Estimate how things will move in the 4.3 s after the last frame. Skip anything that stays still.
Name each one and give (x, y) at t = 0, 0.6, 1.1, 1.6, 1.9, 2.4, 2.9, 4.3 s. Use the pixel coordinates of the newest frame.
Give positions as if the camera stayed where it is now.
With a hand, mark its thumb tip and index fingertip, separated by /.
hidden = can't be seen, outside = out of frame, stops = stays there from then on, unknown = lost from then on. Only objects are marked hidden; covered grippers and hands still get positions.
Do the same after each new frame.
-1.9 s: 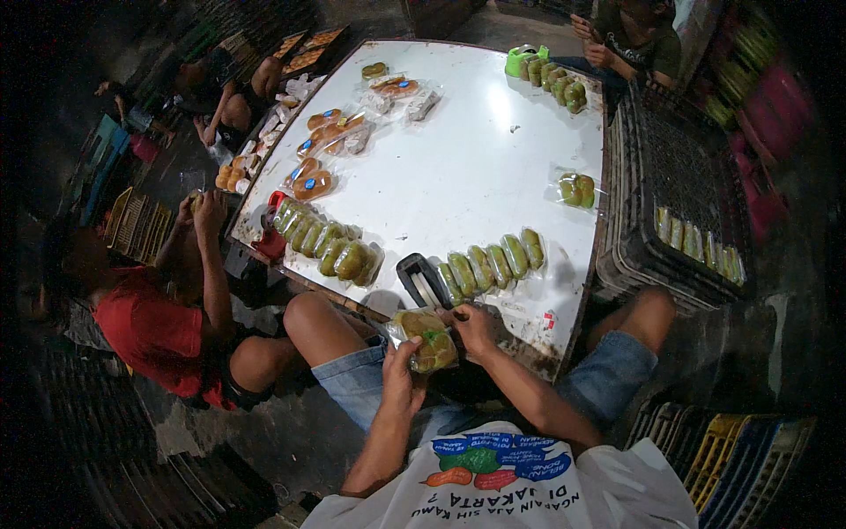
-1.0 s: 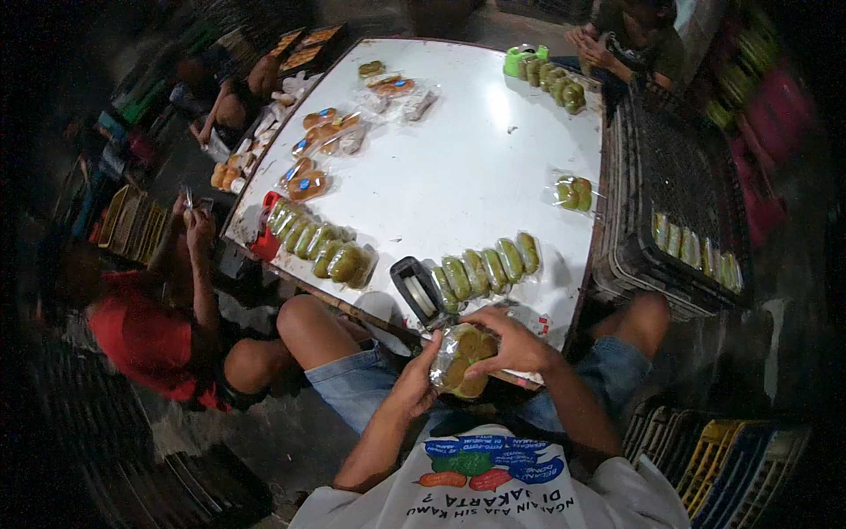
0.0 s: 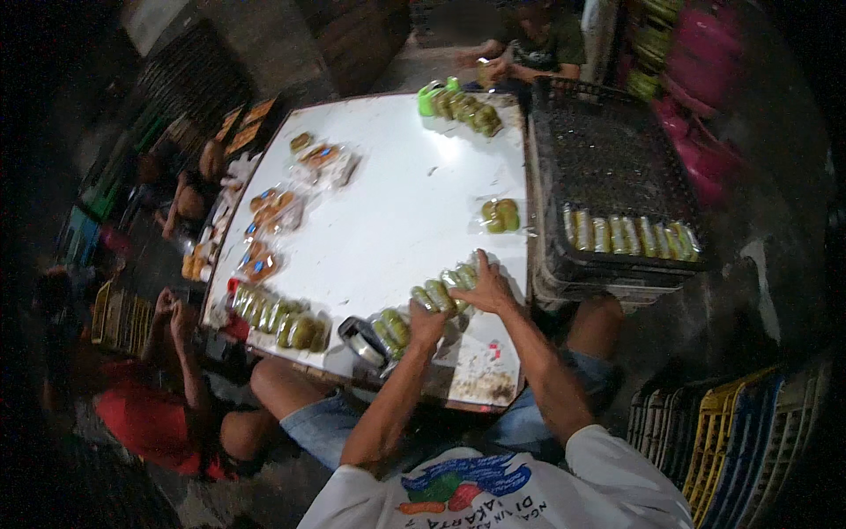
wrapped green bun pack: (481, 267) (631, 177) (619, 195) stops
bunch of wrapped green bun packs: (446, 290) (596, 178) (583, 192) stops
wrapped green bun pack: (500, 214) (500, 214) (499, 222) (463, 332) (432, 394) (416, 437) (403, 398) (394, 416)
left hand: (456, 305)/(420, 287) (592, 175)/(579, 159) (496, 249)/(496, 217) (461, 359)/(436, 324) (445, 408)/(441, 375) (386, 388)/(411, 378) (387, 377)/(397, 370) (382, 387)/(382, 398)
right hand: (451, 294)/(482, 242) (611, 176)/(639, 152) (589, 226)/(597, 200) (482, 333)/(486, 314) (429, 366)/(439, 356) (412, 373)/(421, 380) (419, 362)/(427, 362) (400, 400)/(410, 398)

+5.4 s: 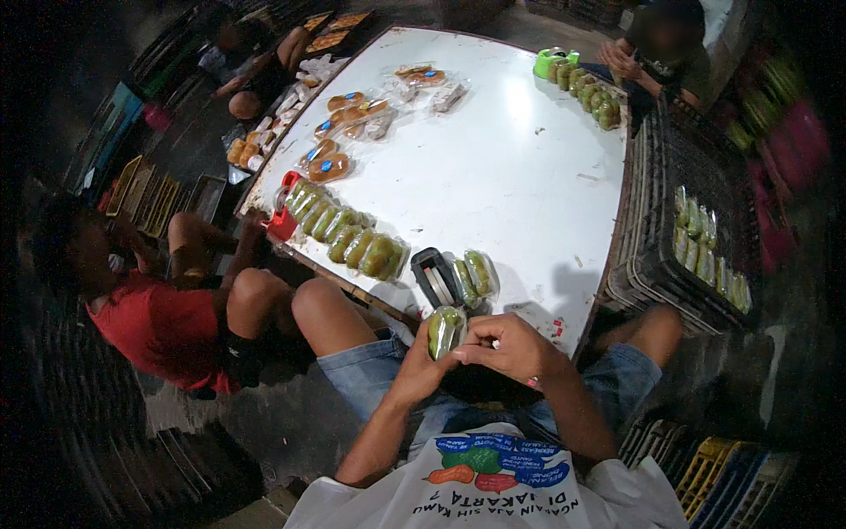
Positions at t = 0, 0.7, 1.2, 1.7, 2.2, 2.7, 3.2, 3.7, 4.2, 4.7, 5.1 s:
wrapped green bun pack: (447, 332) (502, 238) (500, 253) (559, 216) (801, 196) hidden hidden hidden hidden hidden hidden
pair of wrapped green bun packs: (473, 276) (473, 276) (474, 268) (539, 209) (793, 187) (729, 250) hidden hidden hidden hidden hidden
pair of wrapped green bun packs: (373, 253) (373, 253) (383, 246) (420, 164) (751, 169) (709, 241) hidden hidden hidden hidden hidden
bunch of wrapped green bun packs: (336, 227) (336, 227) (336, 227) (336, 227) (336, 227) (336, 227) (336, 227) (339, 227) (342, 223) (333, 231) (413, 174)
left hand: (459, 354)/(445, 314) (312, 295)/(327, 265) (366, 244)/(353, 233) (438, 173)/(416, 146) (772, 197)/(742, 166) (666, 219)/(653, 215) (424, 263)/(426, 240) (319, 214)/(314, 209) (318, 219)/(308, 199) (331, 227)/(321, 201) (399, 178)/(385, 153)
right hand: (456, 350)/(476, 350) (493, 265)/(512, 240) (472, 296)/(486, 246) (529, 226)/(570, 199) (777, 199)/(813, 188) (727, 248)/(744, 242) (716, 232)/(725, 241) (437, 262)/(418, 260) (347, 255)/(369, 245) (334, 241)/(369, 230) (415, 202)/(447, 174)

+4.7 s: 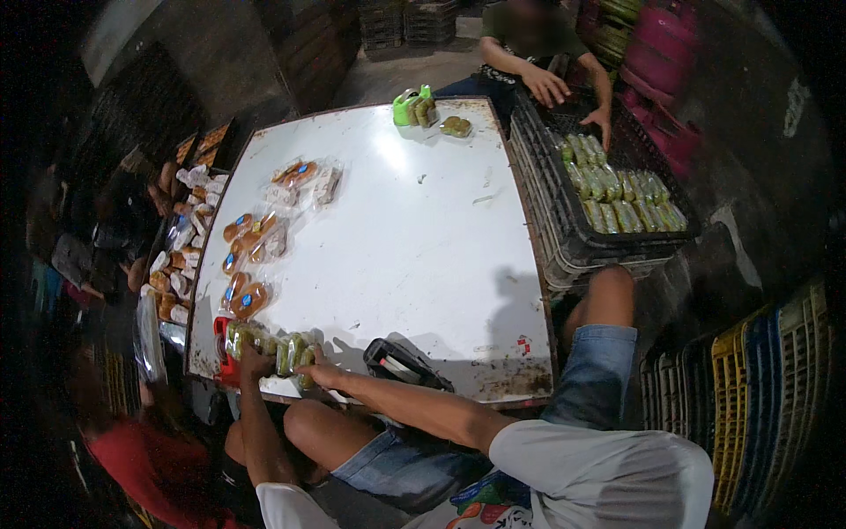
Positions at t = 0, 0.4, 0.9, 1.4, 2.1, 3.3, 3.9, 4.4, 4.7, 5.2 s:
bunch of wrapped green bun packs: (287, 353) (336, 276) (464, 321) (596, 131) (616, 164) hidden (637, 160) stops
pair of wrapped green bun packs: (241, 339) (241, 339) (241, 339) (241, 339) (241, 339) (256, 331) (499, 256) (619, 88) (582, 129) (586, 125)
left hand: (283, 348)/(263, 327) (326, 284)/(303, 263) (456, 319)/(426, 321) (595, 147)/(540, 119) (609, 166)/(590, 161) (267, 332)/(244, 320) (489, 326)/(458, 258) (491, 387)/(467, 348) (406, 443)/(388, 423) (490, 358)/(481, 320)
right hand: (293, 363)/(318, 338) (351, 303)/(367, 262) (473, 335)/(491, 291) (604, 151)/(638, 121) (639, 156)/(642, 149) (666, 293)/(676, 260) (488, 334)/(524, 255) (604, 88)/(642, 83) (576, 132)/(586, 124) (643, 229)/(653, 207)

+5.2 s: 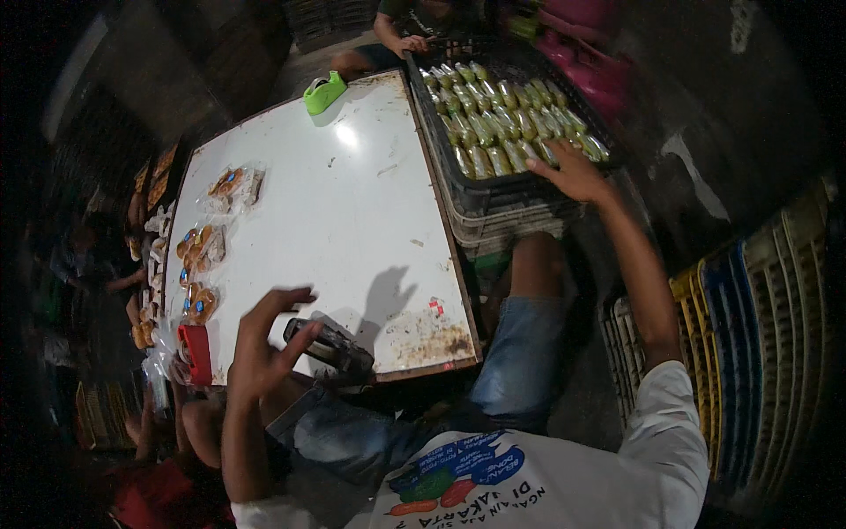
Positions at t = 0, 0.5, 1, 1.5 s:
left hand: (323, 324)/(311, 290) (437, 203)/(445, 154) (505, 168)/(491, 118) (512, 184)/(494, 144)
right hand: (531, 164)/(550, 139) (519, 210)/(554, 159) (513, 217)/(548, 159) (531, 186)/(557, 148)

